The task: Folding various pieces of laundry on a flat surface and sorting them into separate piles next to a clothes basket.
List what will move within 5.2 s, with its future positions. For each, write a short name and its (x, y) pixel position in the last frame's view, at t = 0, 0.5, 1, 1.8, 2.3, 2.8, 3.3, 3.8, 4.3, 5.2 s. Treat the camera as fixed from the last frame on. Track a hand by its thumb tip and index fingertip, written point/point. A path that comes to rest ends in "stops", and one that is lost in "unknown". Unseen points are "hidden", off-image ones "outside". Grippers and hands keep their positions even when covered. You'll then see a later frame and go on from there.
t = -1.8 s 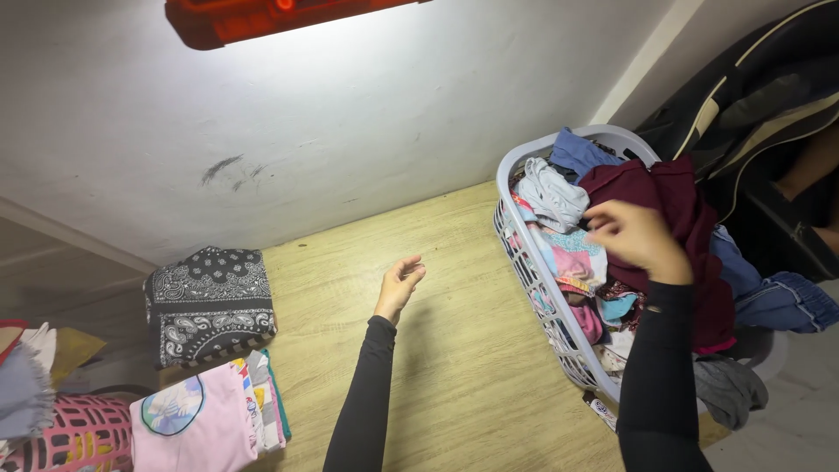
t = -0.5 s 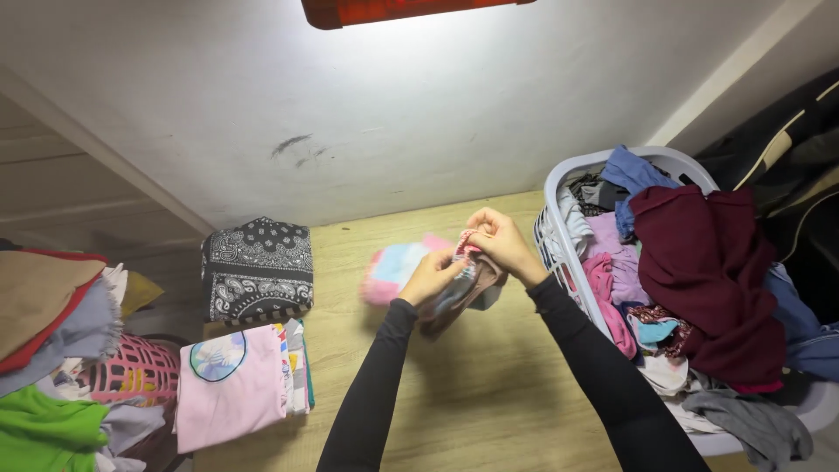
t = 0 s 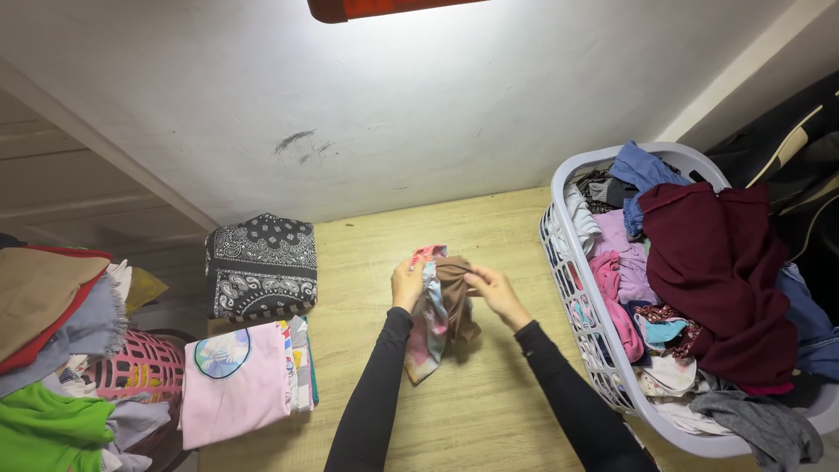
colorful patchwork shorts: (425, 315) (422, 310) (447, 289) (449, 293) (451, 293) (447, 284) (459, 275) (465, 270) (440, 281) (421, 278)
brown underwear: (458, 296) (672, 259) (665, 272) stops
left hand: (421, 258)/(419, 265) (418, 259)/(416, 262) (435, 259)/(436, 269) (421, 281)/(420, 269) (432, 287)/(427, 274) (424, 259)/(447, 255) (439, 312)/(438, 274) (388, 276)/(394, 269) (413, 272)/(409, 262) (418, 254)/(417, 246)
right hand: (467, 277)/(459, 272) (746, 216)/(746, 216) (480, 254)/(478, 245) (479, 277)/(471, 274) (486, 267)/(466, 265) (493, 256)/(475, 255) (484, 246)/(466, 251) (537, 237)/(538, 238) (468, 259)/(453, 257) (465, 275)/(455, 267)

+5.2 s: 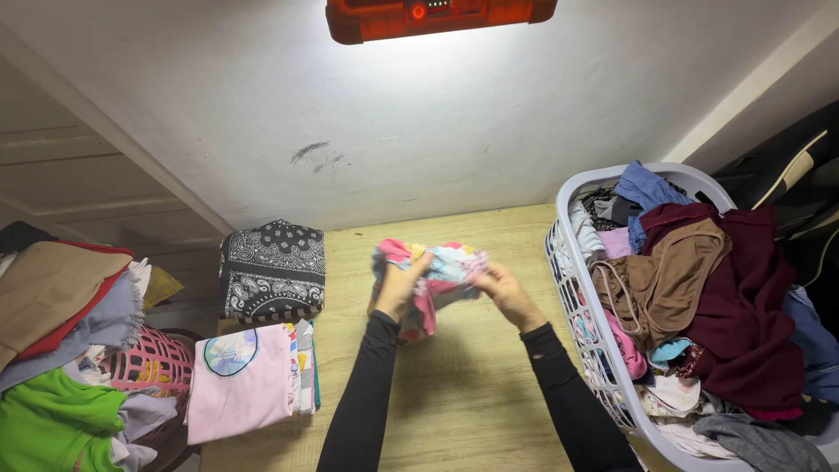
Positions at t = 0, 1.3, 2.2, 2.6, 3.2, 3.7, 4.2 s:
colorful patchwork shorts: (430, 278) (428, 178) (450, 266) (442, 242) (468, 281) (456, 257) (442, 260)
left hand: (428, 255)/(427, 248) (386, 236)/(379, 216) (426, 223)/(421, 224) (480, 284)/(478, 271) (418, 272)/(414, 254) (411, 274)/(401, 268) (383, 252)/(381, 246)
right hand: (473, 276)/(462, 269) (507, 224)/(497, 218) (484, 259)/(475, 252) (468, 224)/(461, 210) (500, 243)/(482, 235) (498, 236)/(493, 231) (503, 225)/(500, 210)

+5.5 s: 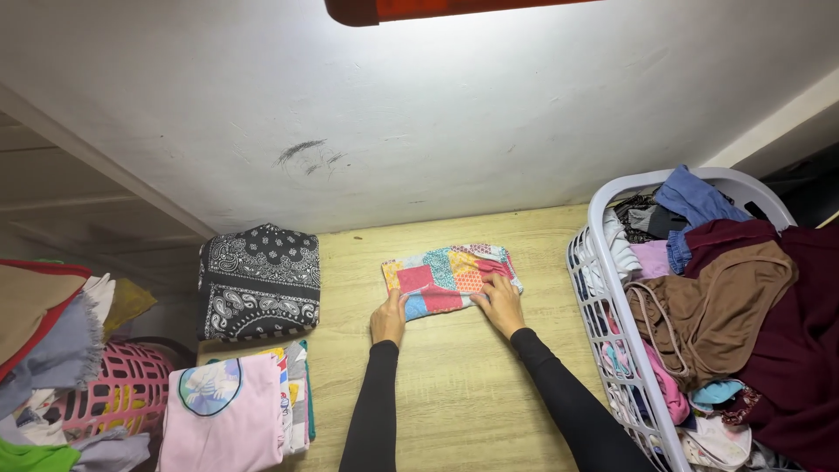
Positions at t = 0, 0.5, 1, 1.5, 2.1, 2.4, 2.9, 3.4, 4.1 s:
colorful patchwork shorts: (450, 279) (444, 278) (454, 281) (425, 283) (417, 290) (424, 294) (436, 304) (288, 279) (253, 290)
left hand: (406, 296)/(400, 298) (405, 298)/(396, 288) (475, 305)/(457, 263) (377, 282)/(400, 279) (399, 274)/(387, 276) (389, 285)/(378, 277) (392, 295)/(401, 297) (248, 259)/(245, 264) (226, 258)/(215, 258)
right hand: (471, 299)/(481, 295) (473, 294)/(488, 288) (505, 288)/(503, 274) (420, 288)/(432, 265) (412, 283)/(415, 256) (422, 285)/(421, 259) (440, 300)/(436, 282) (321, 259)/(309, 264) (329, 268)/(319, 268)

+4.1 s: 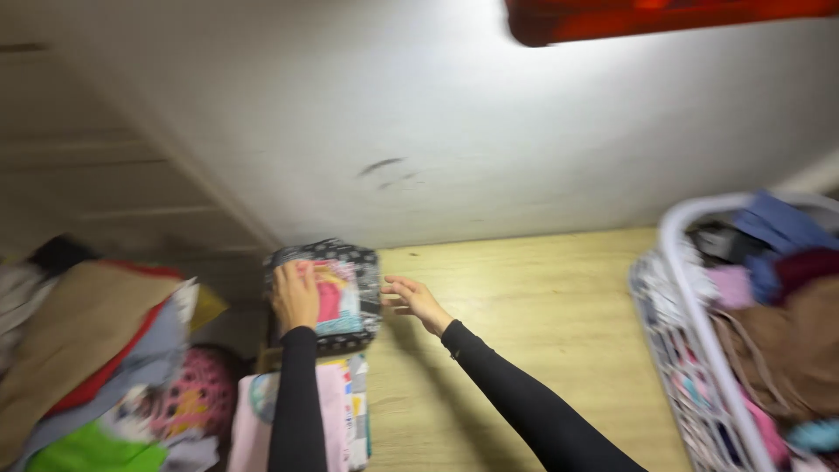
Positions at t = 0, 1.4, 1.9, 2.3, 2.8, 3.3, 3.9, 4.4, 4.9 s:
lilac pants: (732, 286) (732, 286) (729, 279) (791, 279) outside (625, 258) (488, 290) (506, 308) (543, 323)
white and grey striped garment: (695, 278) (688, 317) hidden hidden hidden hidden hidden hidden hidden
left hand: (309, 265)/(298, 265) (612, 285)/(604, 282) (609, 288)/(602, 284) (581, 282)/(574, 278) (645, 308)/(628, 288) (620, 321)/(576, 256) (511, 316)/(511, 293) (519, 309)/(524, 316) (499, 292)/(495, 290)
right hand: (399, 280)/(387, 279) (687, 341)/(693, 339) (690, 306)/(700, 277) (805, 288)/(816, 283) outside (698, 242)/(668, 226) (530, 329)/(525, 316) (535, 321)/(540, 304) (588, 284)/(575, 283)

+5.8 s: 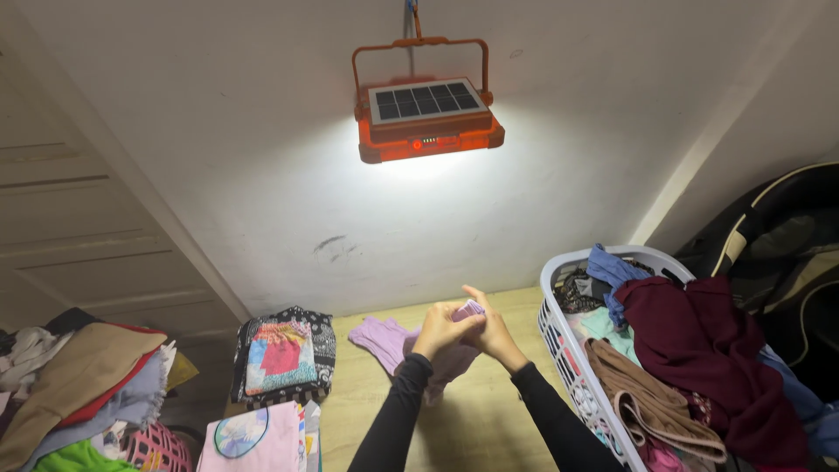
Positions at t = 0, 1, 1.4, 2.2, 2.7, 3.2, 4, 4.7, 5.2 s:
lilac pants: (426, 344) (452, 371) (453, 368) (446, 365) (446, 363) (440, 365) (445, 378) stops
left hand: (477, 316)/(472, 314) (443, 341)/(445, 331) (438, 338)/(436, 324) (471, 375)/(471, 369) (466, 375)/(464, 369) (453, 374)/(455, 361) (444, 368)/(439, 359) (436, 351)/(431, 343) (452, 356)/(466, 347)
right hand: (465, 328)/(468, 291) (468, 345)/(470, 338) (466, 335)/(471, 331) (479, 349)/(478, 345) (482, 350)/(479, 342) (474, 360)/(474, 348) (467, 362)/(463, 351) (462, 361)/(453, 343) (456, 332)/(446, 340)

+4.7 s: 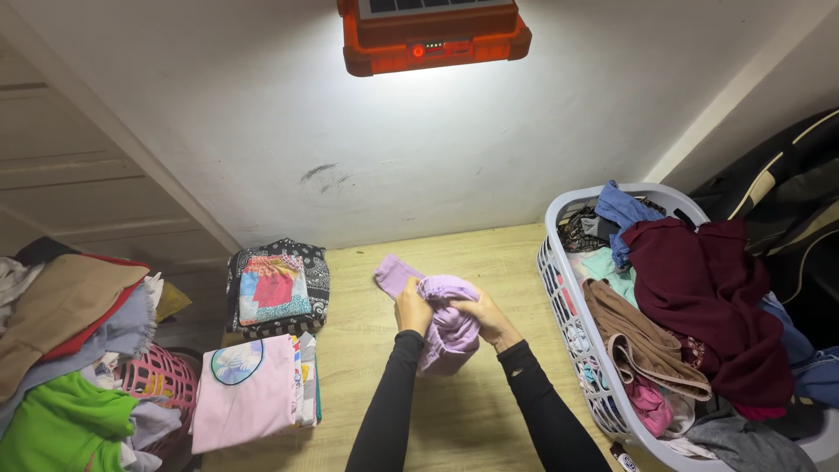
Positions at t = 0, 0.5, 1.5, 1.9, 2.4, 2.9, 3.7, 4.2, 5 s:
lilac pants: (442, 317) (443, 314) (427, 302) (422, 297) (431, 286) (422, 289) (394, 226) (422, 266) (442, 261)
left hand: (429, 291)/(425, 284) (447, 296)/(461, 287) (420, 286)/(425, 276) (402, 264)/(400, 266) (334, 289)/(340, 277) (427, 269)/(420, 253) (348, 216)/(366, 198) (389, 230)/(379, 228) (414, 249)/(417, 250)
right hand: (456, 301)/(448, 284) (451, 273)/(441, 281) (439, 304)/(439, 296) (462, 271)/(462, 263) (567, 226)/(563, 225) (427, 293)/(430, 259) (445, 242)/(448, 224) (479, 241)/(492, 245) (493, 237)/(467, 216)

